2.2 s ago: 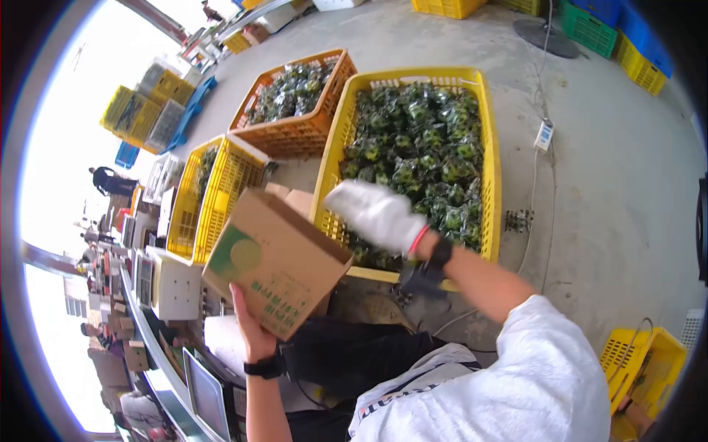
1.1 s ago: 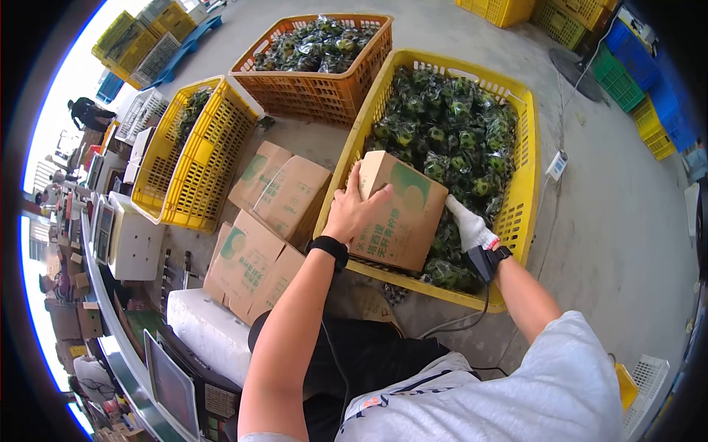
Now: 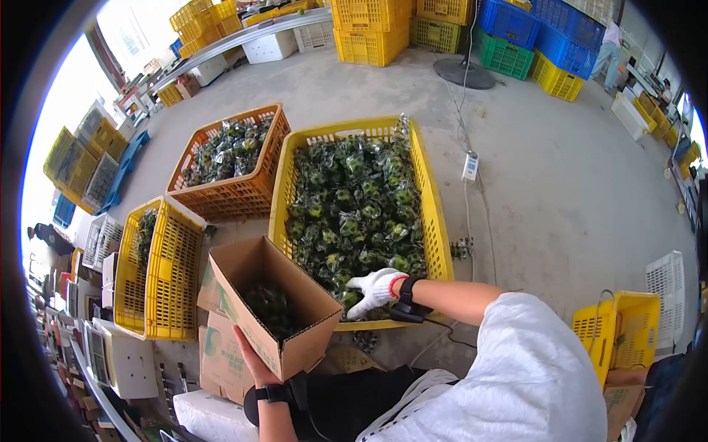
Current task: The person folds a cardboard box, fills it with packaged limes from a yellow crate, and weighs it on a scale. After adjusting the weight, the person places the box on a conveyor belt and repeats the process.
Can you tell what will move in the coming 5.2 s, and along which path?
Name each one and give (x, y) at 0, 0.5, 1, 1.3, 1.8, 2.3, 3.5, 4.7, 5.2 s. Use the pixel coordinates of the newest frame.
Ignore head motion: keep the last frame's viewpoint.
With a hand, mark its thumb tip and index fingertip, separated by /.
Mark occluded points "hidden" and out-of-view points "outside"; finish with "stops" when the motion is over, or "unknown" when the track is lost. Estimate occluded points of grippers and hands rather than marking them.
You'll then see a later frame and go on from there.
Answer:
printed cardboard lime box: (273, 307) (279, 324) (279, 331) (242, 369) outside outside outside outside outside
handful of plastic-wrapped limes: (352, 299) (349, 263) (261, 309) (174, 399) hidden hidden hidden hidden hidden
left hand: (234, 326)/(253, 311) (226, 357)/(249, 333) (232, 372)/(256, 342) (220, 416)/(237, 381) outside outside outside unknown
right hand: (353, 316)/(353, 283) (351, 283)/(353, 252) (262, 340)/(251, 284) (188, 419)/(154, 375) unknown

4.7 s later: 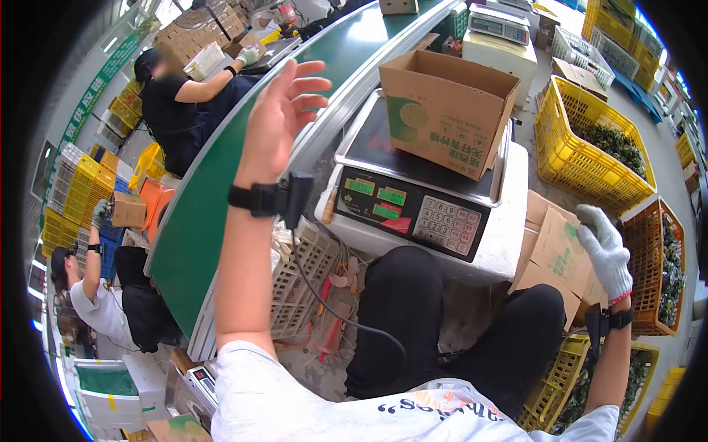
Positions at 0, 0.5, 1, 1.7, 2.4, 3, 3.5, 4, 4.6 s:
printed cardboard lime box: (448, 113) (448, 112) (446, 119) (458, 118) (364, 118) (213, 161) (386, 11) stops
printed cardboard lime box: (556, 260) (556, 260) (556, 260) (556, 260) (558, 260) (559, 260) (560, 257) (559, 250) (591, 242)
left hand: (295, 64)/(327, 72) (391, 77)/(409, 97) (400, 81)/(420, 100) (419, 90)/(433, 113) (294, 122)/(318, 117) (183, 174)/(198, 182) (189, 192)/(189, 187) (581, 244)/(572, 225) (591, 219)/(569, 181)
right hand: (583, 229)/(583, 210) (527, 106)/(516, 102) (481, 117)/(499, 108) (497, 131)/(505, 120) (457, 122)/(457, 104) (571, 268)/(593, 265) (575, 270)/(600, 265) (579, 255)/(594, 245) (619, 248)/(622, 234)

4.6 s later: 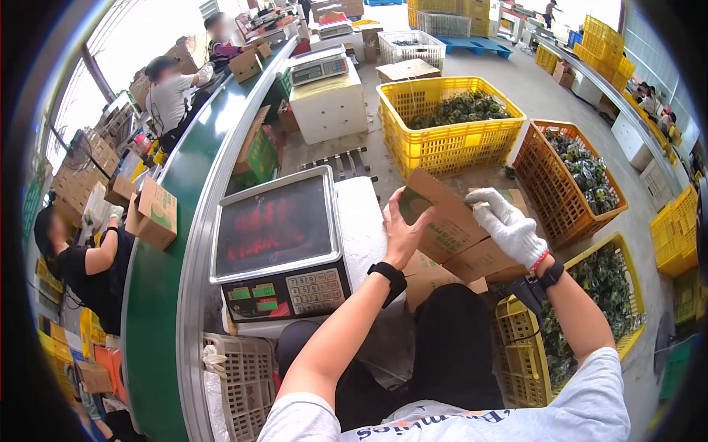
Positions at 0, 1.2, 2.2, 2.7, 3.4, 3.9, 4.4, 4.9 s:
printed cardboard lime box: (451, 227) (448, 236) (451, 240) (479, 223) (567, 315) (571, 321) (564, 317) (562, 322)
handful of plastic-wrapped limes: hidden hidden hidden hidden (612, 319) (609, 313) (608, 299) hidden
left hand: (437, 208)/(402, 187) (438, 231)/(416, 209) (451, 232)/(461, 197) (454, 231)/(488, 192) (577, 312)/(548, 303) (577, 319)/(549, 312) (565, 309)/(542, 318) (558, 312)/(539, 315)
right hand: (477, 216)/(473, 201) (463, 179)/(463, 182) (507, 241)/(495, 225) (598, 337)/(600, 349) (615, 337)/(622, 326) (612, 323)/(615, 310) (607, 293)/(591, 297) (626, 318)/(623, 309)

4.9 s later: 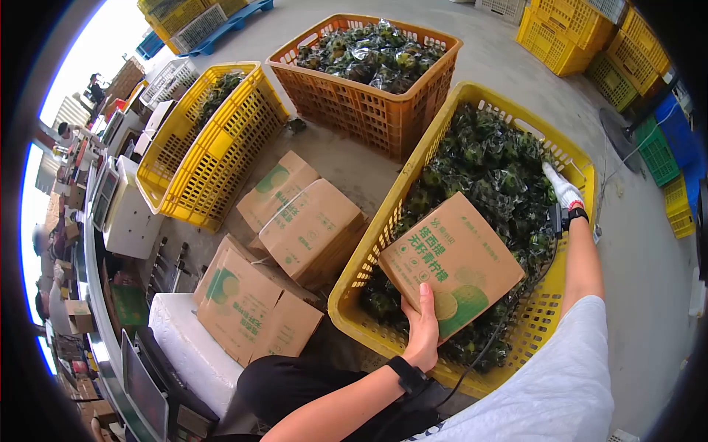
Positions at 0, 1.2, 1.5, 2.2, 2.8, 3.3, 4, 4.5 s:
printed cardboard lime box: (451, 267) (163, 372) (106, 385) (129, 411) (123, 398) stops
left hand: (418, 285)/(408, 286) (192, 391)/(243, 355) (138, 419)/(131, 381) outside/(142, 424) (123, 434)/(105, 428) outside/(107, 432) (129, 438)/(122, 414) (140, 434)/(135, 427)

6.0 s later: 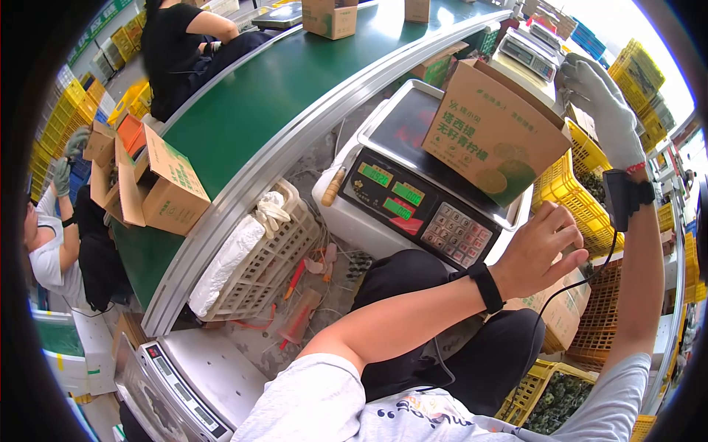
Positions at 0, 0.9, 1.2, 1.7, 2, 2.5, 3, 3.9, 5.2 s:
printed cardboard lime box: (496, 133) (491, 133) (484, 130) (487, 132) (486, 133) (491, 130) (482, 123) (491, 127) (439, 91)
left hand: (582, 257)/(575, 247) (585, 258)/(578, 247) (589, 253)/(584, 237) (483, 172)/(471, 137) (488, 174)/(462, 137) (477, 156)/(480, 105) (490, 150)/(484, 100) (416, 70)/(413, 87) (385, 74)/(409, 94)
right hand: (591, 81)/(573, 62) (541, 127)/(538, 96) (521, 172)/(517, 147) (525, 131)/(516, 101) (485, 135)/(481, 115) (485, 124)/(479, 93) (478, 116)/(487, 117) (565, 135)/(555, 118) (525, 138)/(525, 108)

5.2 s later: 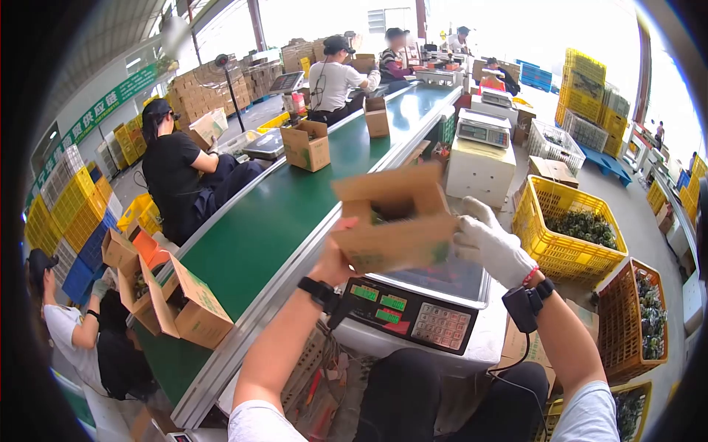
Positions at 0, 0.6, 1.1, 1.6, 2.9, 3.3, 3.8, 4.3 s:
printed cardboard lime box: (395, 219) (261, 207) (329, 184) (329, 184) hidden hidden hidden hidden
printed cardboard lime box: (529, 348) (529, 348) (548, 334) (620, 337) (603, 344) (596, 354) (606, 344) (601, 345)
left hand: (351, 218)/(373, 227) (249, 212)/(243, 227) (305, 207)/(304, 201) (561, 306)/(556, 278) (562, 329)/(570, 303) (554, 339)/(554, 318) (559, 341)/(572, 316) (556, 340)/(588, 313)
right hand: (462, 238)/(464, 208) (568, 308)/(566, 307) (549, 344)/(565, 344) (599, 310)/(607, 299) (596, 319)/(587, 325) (579, 348)/(591, 333) (572, 353)/(580, 333) (603, 371)/(611, 359)

